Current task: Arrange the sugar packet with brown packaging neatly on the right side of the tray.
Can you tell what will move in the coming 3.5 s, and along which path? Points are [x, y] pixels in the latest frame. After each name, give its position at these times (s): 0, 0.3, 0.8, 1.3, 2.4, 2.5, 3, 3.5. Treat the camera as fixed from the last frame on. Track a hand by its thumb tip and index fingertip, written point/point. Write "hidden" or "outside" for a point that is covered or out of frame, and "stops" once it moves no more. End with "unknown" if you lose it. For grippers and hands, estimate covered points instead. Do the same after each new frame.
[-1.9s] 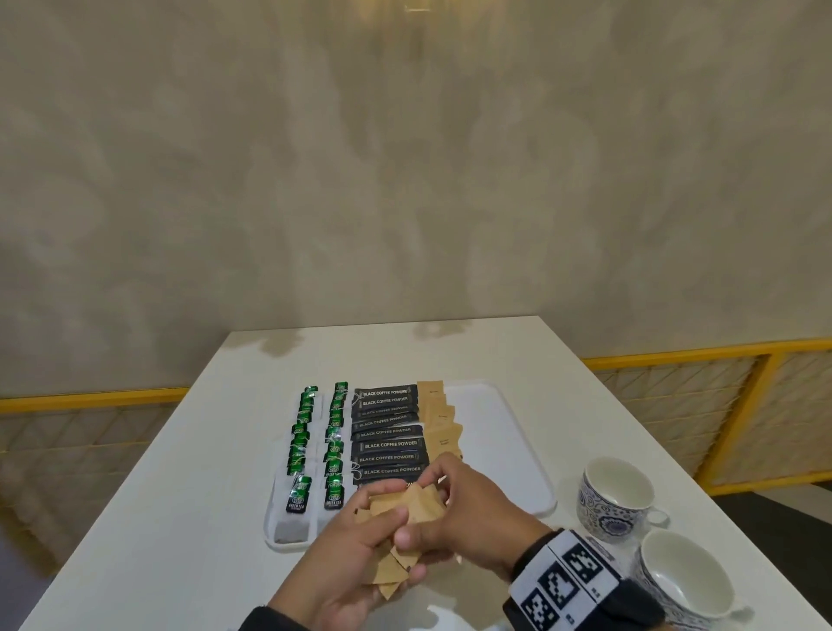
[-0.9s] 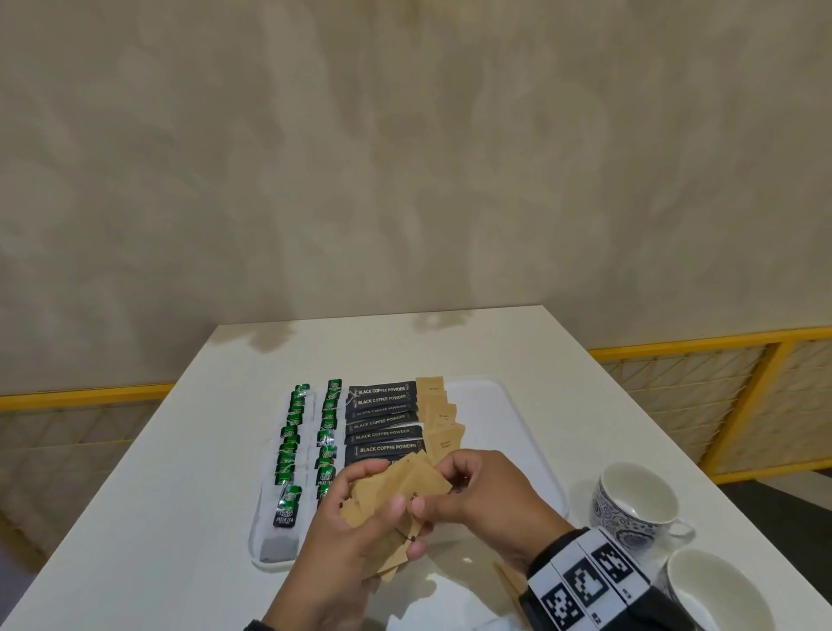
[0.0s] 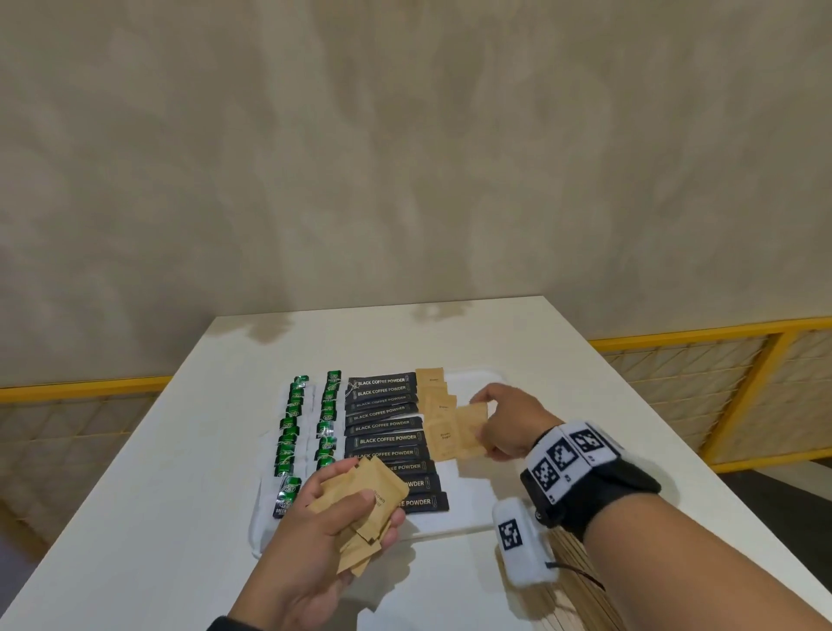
bunch of brown sugar packets: [360, 507] [364, 513] [379, 510] [368, 465] [361, 486] [363, 486] [359, 488] [360, 495]
brown sugar packet: [471, 429] [449, 454] [447, 455] hidden [447, 452] stops
brown sugar packet: hidden hidden hidden [396, 450] [464, 479] [469, 475] [466, 472] [462, 482]
left hand: [381, 506]/[369, 459] [385, 515]/[374, 466] [389, 500]/[386, 455] [391, 464]/[361, 424] [374, 475]/[355, 438] [375, 476]/[358, 438] [373, 479]/[354, 441] [375, 488]/[357, 447]
right hand: [488, 438]/[471, 413] [454, 450]/[468, 444] [455, 456]/[470, 452] [405, 436]/[414, 455] [468, 468]/[476, 462] [473, 466]/[482, 469] [472, 466]/[469, 455] [468, 473]/[471, 460]

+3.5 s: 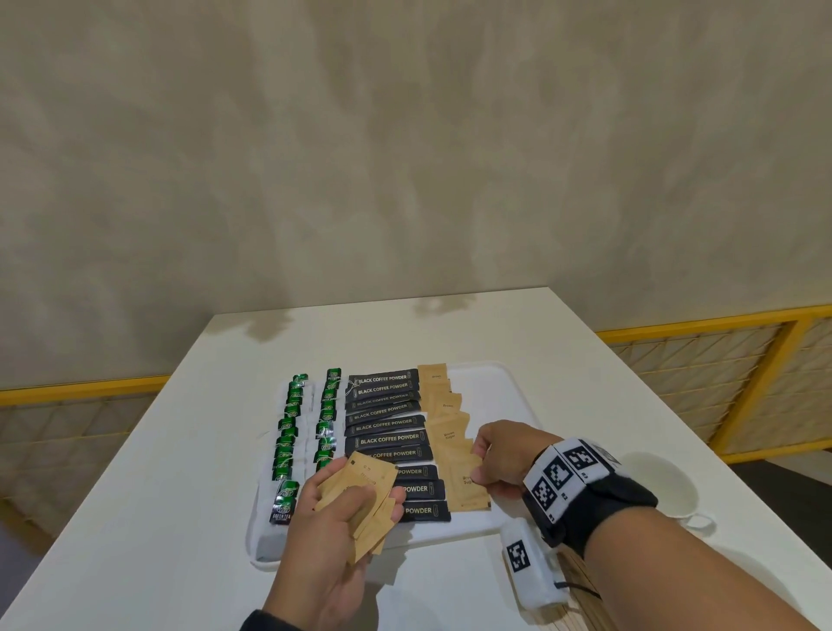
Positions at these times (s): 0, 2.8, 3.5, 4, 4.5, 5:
bunch of brown sugar packets: [360, 501] [361, 488] [398, 565] [393, 569] [367, 540] [363, 542]
brown sugar packet: hidden hidden hidden [441, 575] [480, 459] [483, 484]
left hand: [375, 493]/[356, 450] [364, 484]/[348, 438] [393, 511]/[396, 500] [383, 541]/[374, 522] [356, 517]/[346, 501] [349, 520]/[340, 506]
right hand: [473, 475]/[476, 460] [429, 387]/[422, 397] [437, 534]/[448, 533] [428, 597]/[441, 559] [492, 460]/[492, 461] [489, 455]/[482, 462]

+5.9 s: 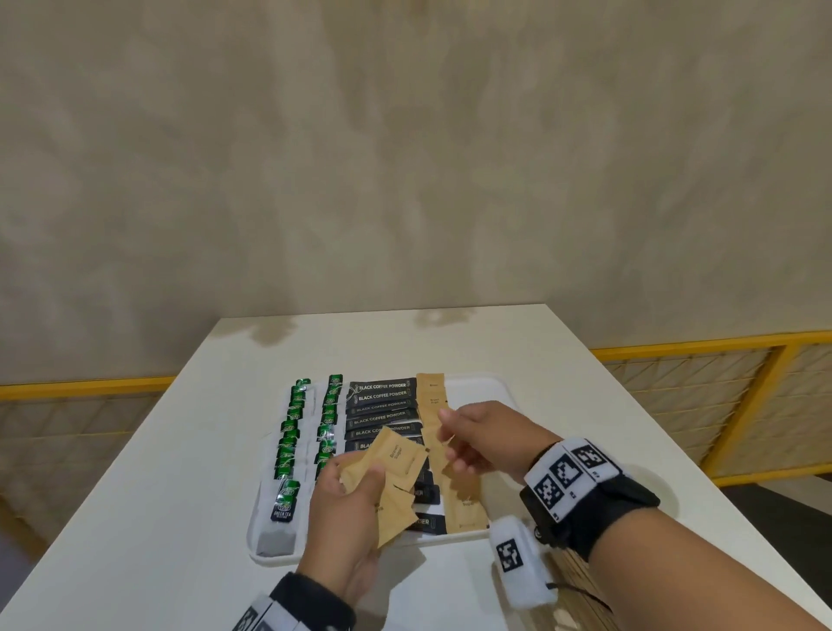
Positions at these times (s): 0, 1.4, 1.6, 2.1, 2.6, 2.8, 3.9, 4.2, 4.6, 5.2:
bunch of brown sugar packets: [386, 484] [379, 446] [380, 453] [376, 457] [374, 458] [375, 458] [371, 461] [371, 460] [372, 464] [406, 422]
brown sugar packet: [397, 457] [468, 383] [460, 390] [456, 392] [461, 392] [457, 392] [457, 394] [459, 392] [457, 383] [458, 377]
brown sugar packet: hidden [372, 426] [371, 433] [368, 439] [366, 440] [366, 442] [364, 448] [364, 447] [364, 449] [401, 407]
left hand: [378, 466]/[373, 452] [380, 419]/[377, 403] [376, 429]/[372, 413] [373, 435]/[371, 423] [377, 441]/[369, 425] [373, 440]/[368, 426] [371, 446]/[369, 433] [368, 444]/[366, 432] [372, 449]/[364, 434] [406, 412]/[397, 392]
right hand: [436, 416]/[442, 440] [479, 375]/[484, 379] [471, 390]/[474, 382] [453, 398]/[473, 393] [467, 391]/[476, 387] [458, 394]/[476, 396] [456, 387]/[477, 391] [454, 394]/[475, 394] [463, 383]/[476, 391] [432, 370]/[440, 388]

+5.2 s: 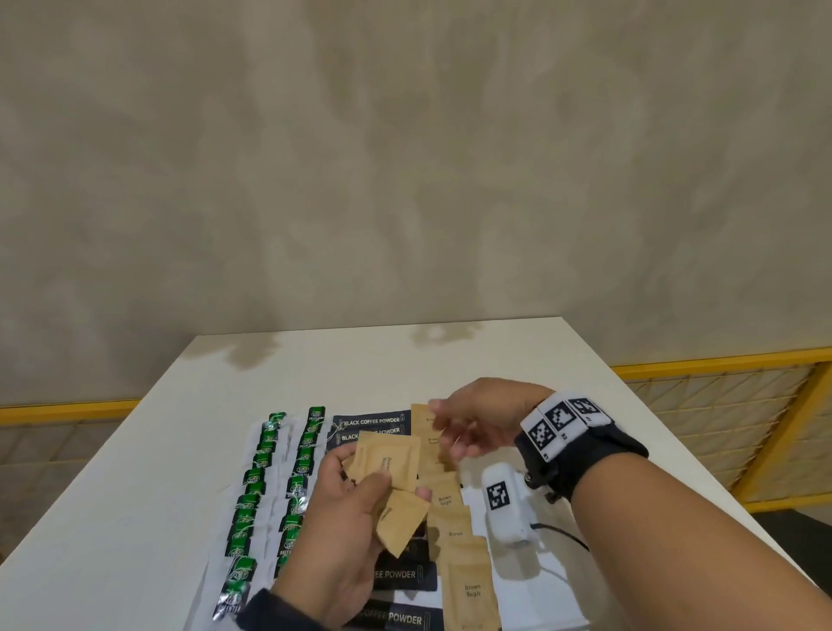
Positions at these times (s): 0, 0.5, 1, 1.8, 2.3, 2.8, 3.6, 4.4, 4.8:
bunch of brown sugar packets: [391, 485] [406, 503] [416, 543] [390, 544] [391, 529] [384, 483] hidden hidden hidden
brown sugar packet: [387, 461] [422, 465] [430, 479] [463, 432] stops
brown sugar packet: hidden hidden hidden [403, 577] [403, 553] [414, 501] [494, 454] [472, 460] [473, 463]
brown sugar packet: hidden hidden hidden [378, 516] [383, 506] [374, 473] [360, 504] [366, 506] [375, 508]
left hand: [391, 471]/[381, 443] [422, 482]/[396, 453] [418, 496]/[412, 490] [405, 524]/[388, 492] [391, 536]/[389, 483] [393, 483]/[364, 447] [369, 504]/[350, 467] [378, 505]/[357, 470] [388, 504]/[367, 476]
right hand: [427, 409]/[438, 432] [444, 477]/[441, 463] [437, 492]/[433, 479] [471, 433]/[469, 408] [471, 421]/[471, 408] [431, 508]/[426, 467] [500, 438]/[496, 441] [474, 443]/[475, 431] [482, 434]/[483, 424]

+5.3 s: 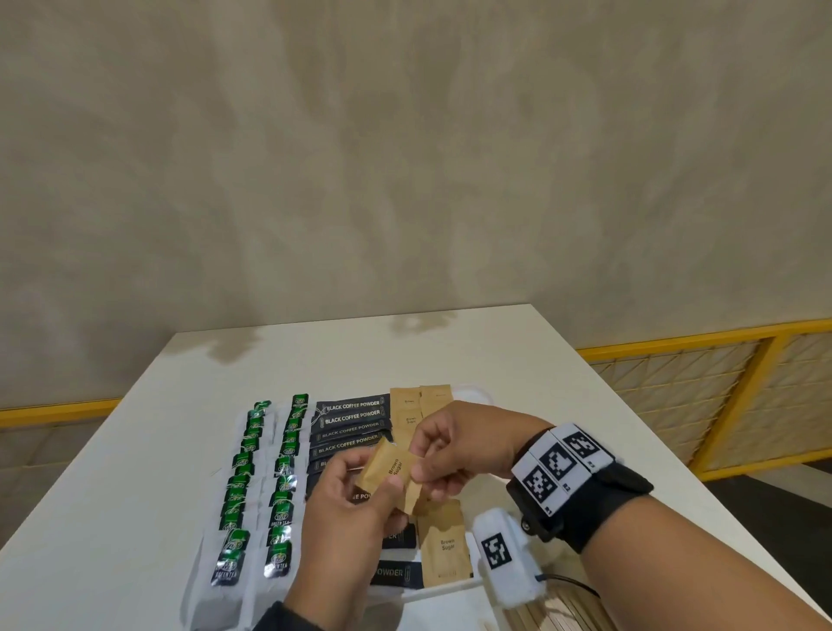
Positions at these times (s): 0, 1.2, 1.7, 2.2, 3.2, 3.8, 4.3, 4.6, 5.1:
brown sugar packet: [441, 511] [441, 511] [441, 511] [441, 511] [441, 511] [443, 535] [436, 545] stops
brown sugar packet: [446, 552] [446, 552] [446, 552] [458, 538] [470, 487] [468, 490] stops
brown sugar packet: [391, 472] [455, 464] [451, 457] stops
left hand: [397, 473]/[384, 452] [374, 503]/[389, 496] [404, 545]/[431, 547] [423, 562]/[452, 568] [424, 557]/[455, 551] [424, 562]/[456, 565] [351, 562]/[382, 566] [292, 602]/[327, 594] outside/[248, 621]
right hand: [413, 479]/[414, 468] [462, 462]/[471, 471] [448, 504]/[474, 503] [455, 556]/[461, 511] [476, 498]/[471, 457] [443, 537]/[446, 497] [450, 569]/[436, 513] [480, 517]/[475, 481] [463, 524]/[466, 497]

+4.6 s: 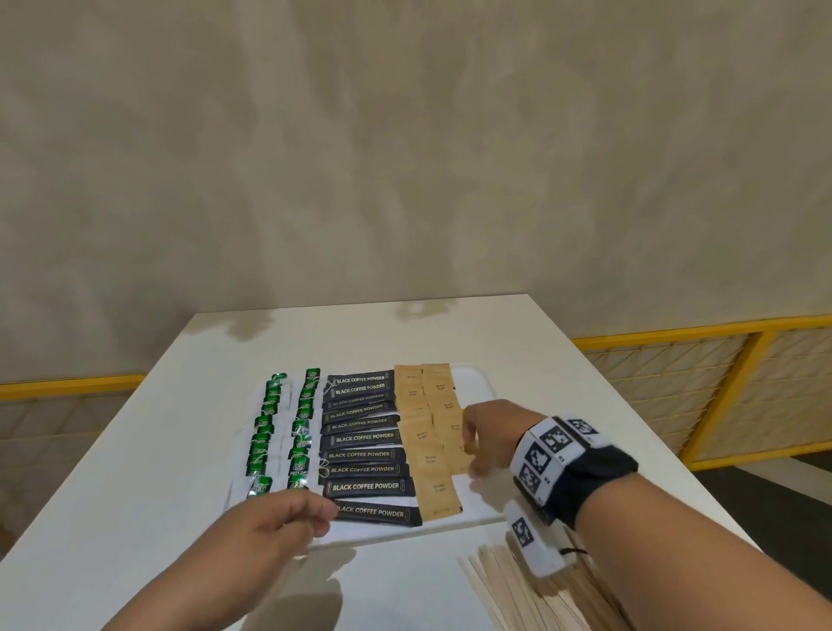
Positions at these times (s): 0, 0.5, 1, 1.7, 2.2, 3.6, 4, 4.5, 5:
left hand: [313, 524]/[342, 517] [239, 543]/[280, 531] [192, 622]/[237, 613] outside [312, 611]/[327, 613] [306, 616]/[319, 615] outside [289, 624]/outside [296, 621]/[321, 630]
right hand: [471, 471]/[469, 442] [456, 470]/[459, 450] [507, 516]/[538, 527] outside/[545, 589] [419, 483]/[451, 480] [461, 466]/[456, 429] [462, 450]/[460, 418] [418, 514]/[447, 484] [447, 514]/[461, 501]

